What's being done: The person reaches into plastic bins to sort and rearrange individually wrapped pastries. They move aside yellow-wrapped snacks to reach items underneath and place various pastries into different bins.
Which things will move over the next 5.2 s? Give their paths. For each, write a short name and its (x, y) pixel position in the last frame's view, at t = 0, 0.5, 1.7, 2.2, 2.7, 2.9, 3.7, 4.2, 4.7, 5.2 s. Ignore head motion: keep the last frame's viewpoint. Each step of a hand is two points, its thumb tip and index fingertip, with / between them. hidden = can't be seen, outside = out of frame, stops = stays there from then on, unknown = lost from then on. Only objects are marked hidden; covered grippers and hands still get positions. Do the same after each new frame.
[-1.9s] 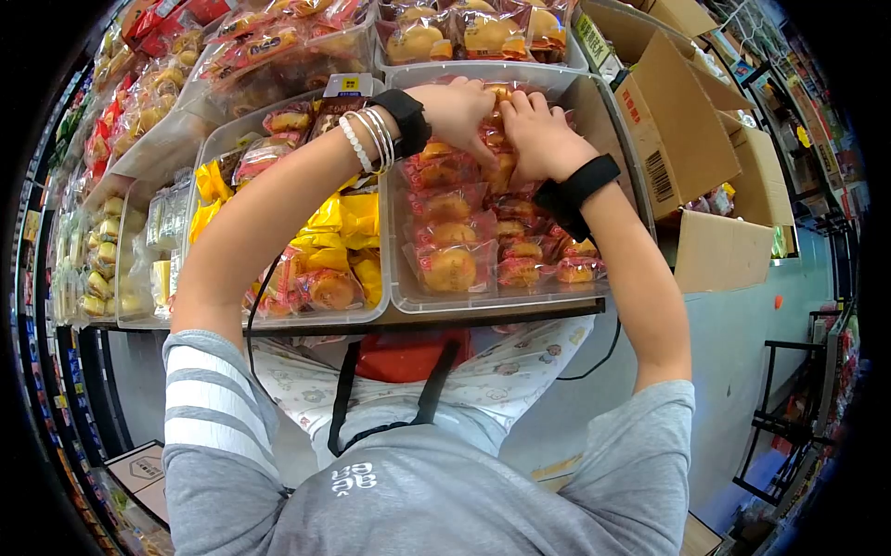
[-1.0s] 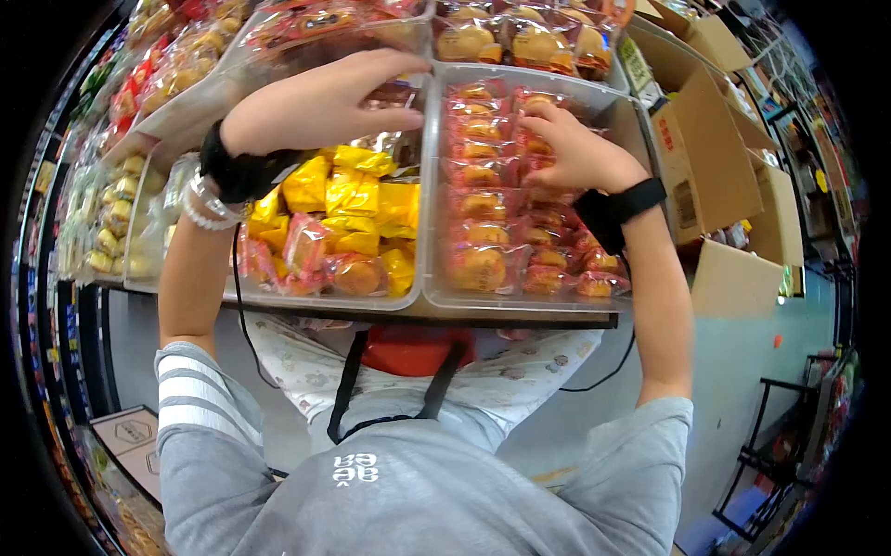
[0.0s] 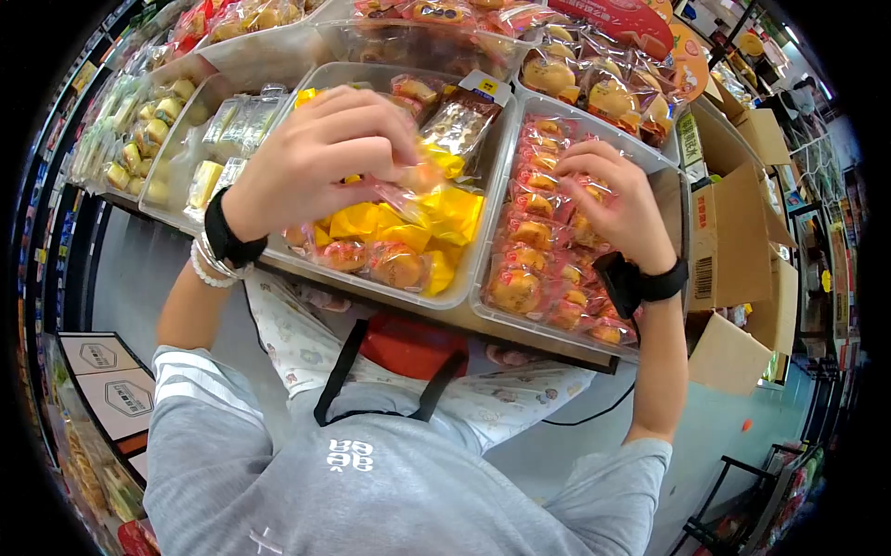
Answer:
round pastry in clear red wrapper: (411, 181) (548, 185) (597, 243) (593, 243) (584, 244) (593, 253) (604, 255) hidden hidden hidden
round pastry in clear red wrapper: (397, 265) (397, 265) (397, 265) (397, 265) (397, 265) (397, 265) (551, 192) (597, 268) (586, 272) (585, 275)
left hand: (389, 178)/(384, 168) (517, 236)/(566, 222) (571, 220)/(569, 208) (579, 216)/(572, 199) (549, 139)/(525, 128) (442, 194)/(444, 172) (582, 182)/(593, 160) (597, 249)/(606, 236) (579, 230)/(582, 227) (462, 131)/(462, 119)
right hand: (566, 183)/(568, 164) (574, 193)/(567, 143) (622, 250)/(622, 229) (616, 229)/(618, 224) (576, 259)/(610, 237) (590, 252)/(628, 236) (585, 200)/(586, 178) (631, 269)/(634, 249) (622, 269)/(626, 252) (598, 262)/(617, 241)

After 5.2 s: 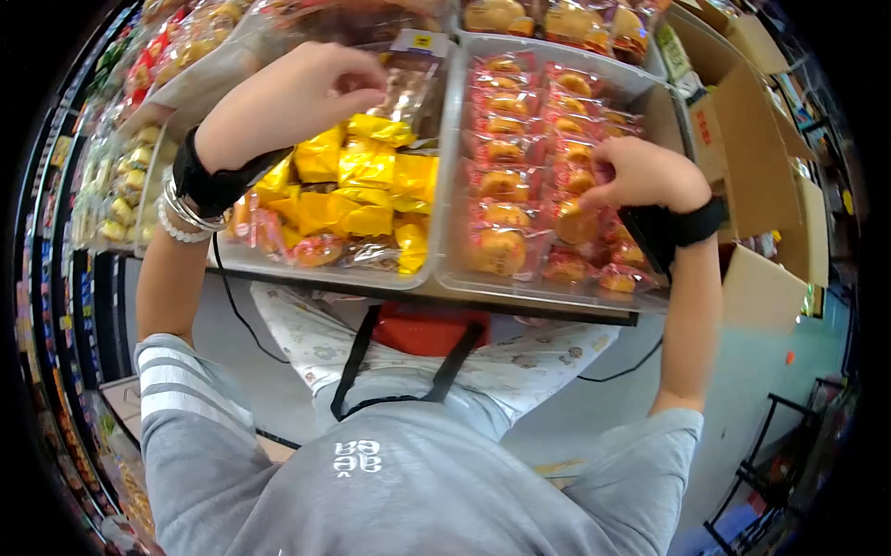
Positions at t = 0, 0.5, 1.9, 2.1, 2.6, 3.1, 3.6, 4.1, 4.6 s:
round pastry in clear red wrapper: (241, 220) (224, 216) (572, 250) (572, 252) (573, 248) (570, 258) (577, 253) stops
round pastry in clear red wrapper: (270, 234) (270, 234) (270, 234) (270, 234) (270, 234) (270, 234) (270, 234) (259, 237) (208, 207)
left hand: (375, 95)/(377, 83) (239, 229)/(238, 179) (552, 235)/(554, 213) (553, 226)/(555, 209) (520, 212)/(531, 174) (298, 150)/(294, 140) (252, 182)/(251, 163) (249, 233)/(255, 208) (230, 139)/(227, 126)
right hand: (586, 203)/(608, 174) (603, 133)/(621, 133) (617, 218)/(610, 207) (612, 224)/(606, 211) (605, 230)/(611, 210) (569, 248)/(575, 224) (571, 148)/(568, 85) (566, 119)/(561, 91) (564, 104)/(557, 107)

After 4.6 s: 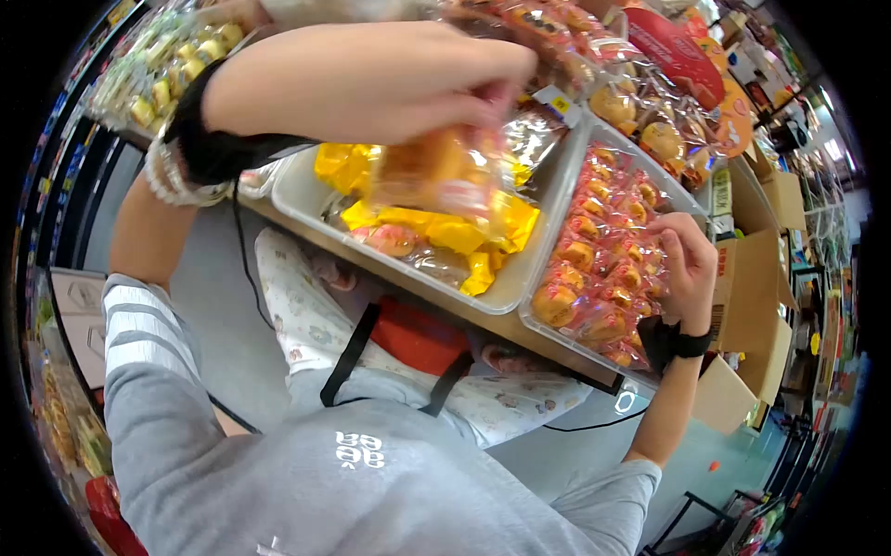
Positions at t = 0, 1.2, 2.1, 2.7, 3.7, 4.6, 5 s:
round pastry in clear red wrapper: (439, 170) (679, 223) stops
round pastry in clear red wrapper: (455, 108) (455, 108) (459, 107) (577, 96) (691, 232) (671, 239) (670, 247)
left hand: (488, 122)/(486, 105) (675, 209)/(676, 207) (455, 104)/(467, 88) (579, 57)/(593, 100) (686, 240)/(703, 218) (676, 204)/(679, 190) (467, 168)/(462, 156)
right hand: (664, 227)/(657, 225) (683, 227)/(692, 224) (690, 217)/(688, 204) (691, 212)/(686, 198) (709, 237)/(704, 230) (666, 240)/(675, 234) (682, 225)/(690, 236)

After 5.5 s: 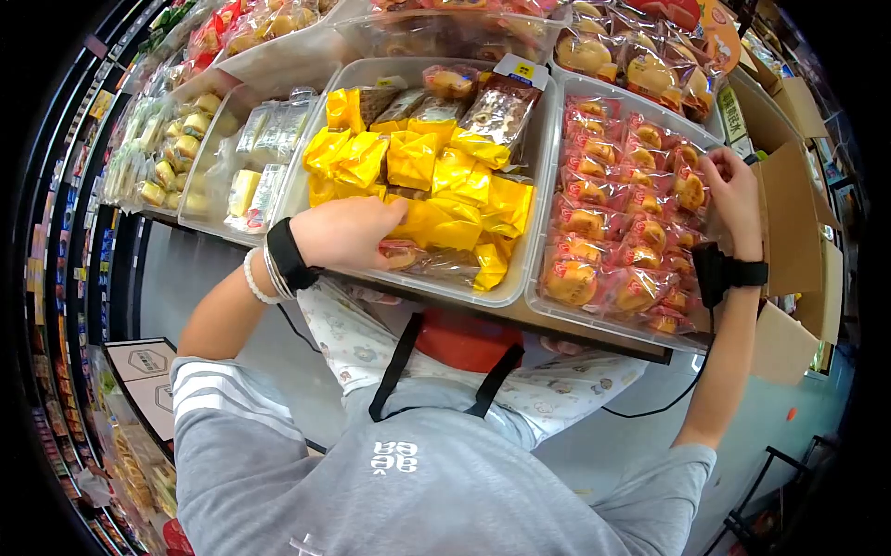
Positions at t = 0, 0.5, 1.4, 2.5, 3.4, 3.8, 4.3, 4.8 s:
round pastry in clear red wrapper: (397, 253) (515, 182) (704, 218) (690, 211) stops
round pastry in clear red wrapper: (450, 81) (450, 81) (450, 81) (450, 81) (450, 81) (451, 78) (454, 74) (491, 112)
left hand: (399, 251)/(393, 215) (474, 165)/(508, 141) (713, 201)/(714, 191) (476, 102)/(457, 95) (452, 112)/(442, 105) (436, 70)/(445, 41) (430, 76)/(439, 54) (465, 79)/(480, 65)
right hand: (704, 153)/(710, 160) (690, 177)/(679, 174) (730, 200)/(733, 194) (692, 179)/(695, 179) (426, 276)/(455, 283) (411, 269)/(441, 270) (423, 196)/(444, 224) (490, 106)/(516, 74)

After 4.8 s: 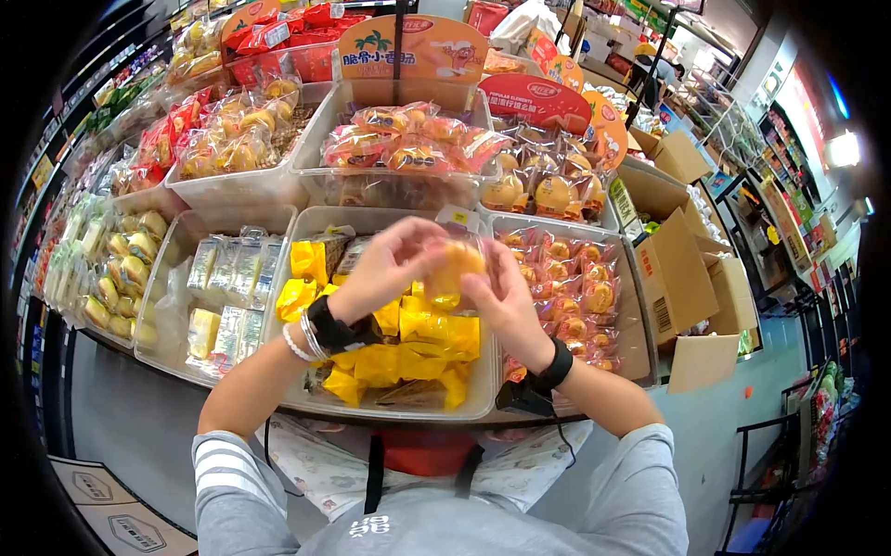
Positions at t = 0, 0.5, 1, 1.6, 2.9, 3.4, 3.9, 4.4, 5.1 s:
round pastry in clear red wrapper: (452, 270) (455, 277) (471, 264) (463, 262) (463, 267) (465, 268) (461, 272) stops
left hand: (440, 250)/(445, 232) (461, 291)/(448, 278) (450, 283)/(455, 257) (452, 274)/(451, 261) (444, 265)/(456, 264) (449, 274)/(458, 262) (455, 297)/(458, 264) (443, 283)/(456, 275) (450, 286)/(459, 272)
right hand: (463, 273)/(472, 237) (468, 274)/(473, 250) (475, 282)/(480, 253) (471, 276)/(473, 257) (468, 282)/(470, 260) (468, 284)/(471, 262) (465, 288)/(467, 261) stops

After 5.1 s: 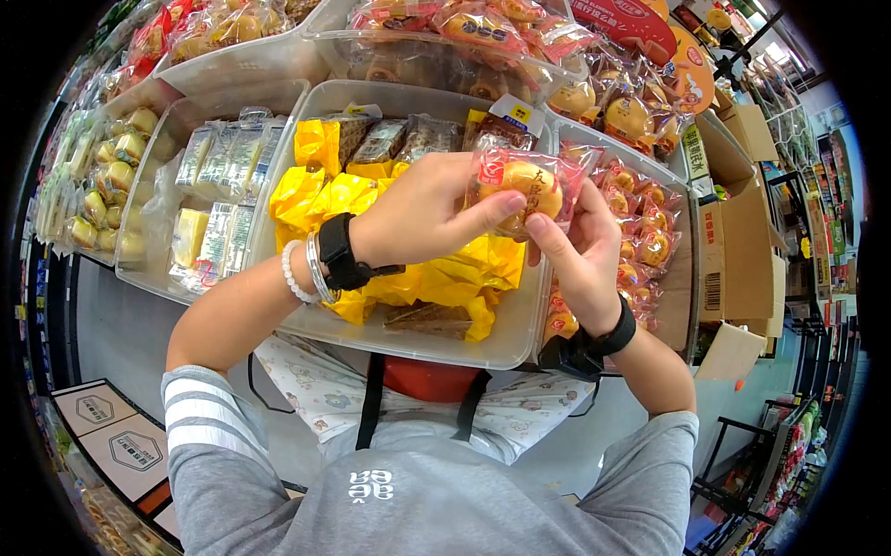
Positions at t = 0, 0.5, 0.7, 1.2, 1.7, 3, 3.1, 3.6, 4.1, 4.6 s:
round pastry in clear red wrapper: (526, 192) (527, 192) (526, 191) (524, 187) (528, 200) (514, 207) (512, 206) (516, 193) (536, 175) (538, 175)
left hand: (518, 202)/(528, 185) (523, 213)/(526, 185) (522, 215)/(522, 180) (518, 210)/(519, 175) (521, 218)/(499, 192) (520, 221)/(506, 187) (518, 218)/(506, 184) (526, 205)/(512, 173) (526, 215)/(521, 181) (519, 186)/(513, 179)
right hand: (530, 216)/(537, 173) (550, 206)/(541, 173) (548, 205)/(543, 173) (540, 204)/(533, 172) (541, 207)/(535, 181) (510, 226)/(516, 201) (506, 224)/(514, 195) (511, 224)/(510, 181) (538, 202)/(533, 177) (533, 203)/(523, 187)

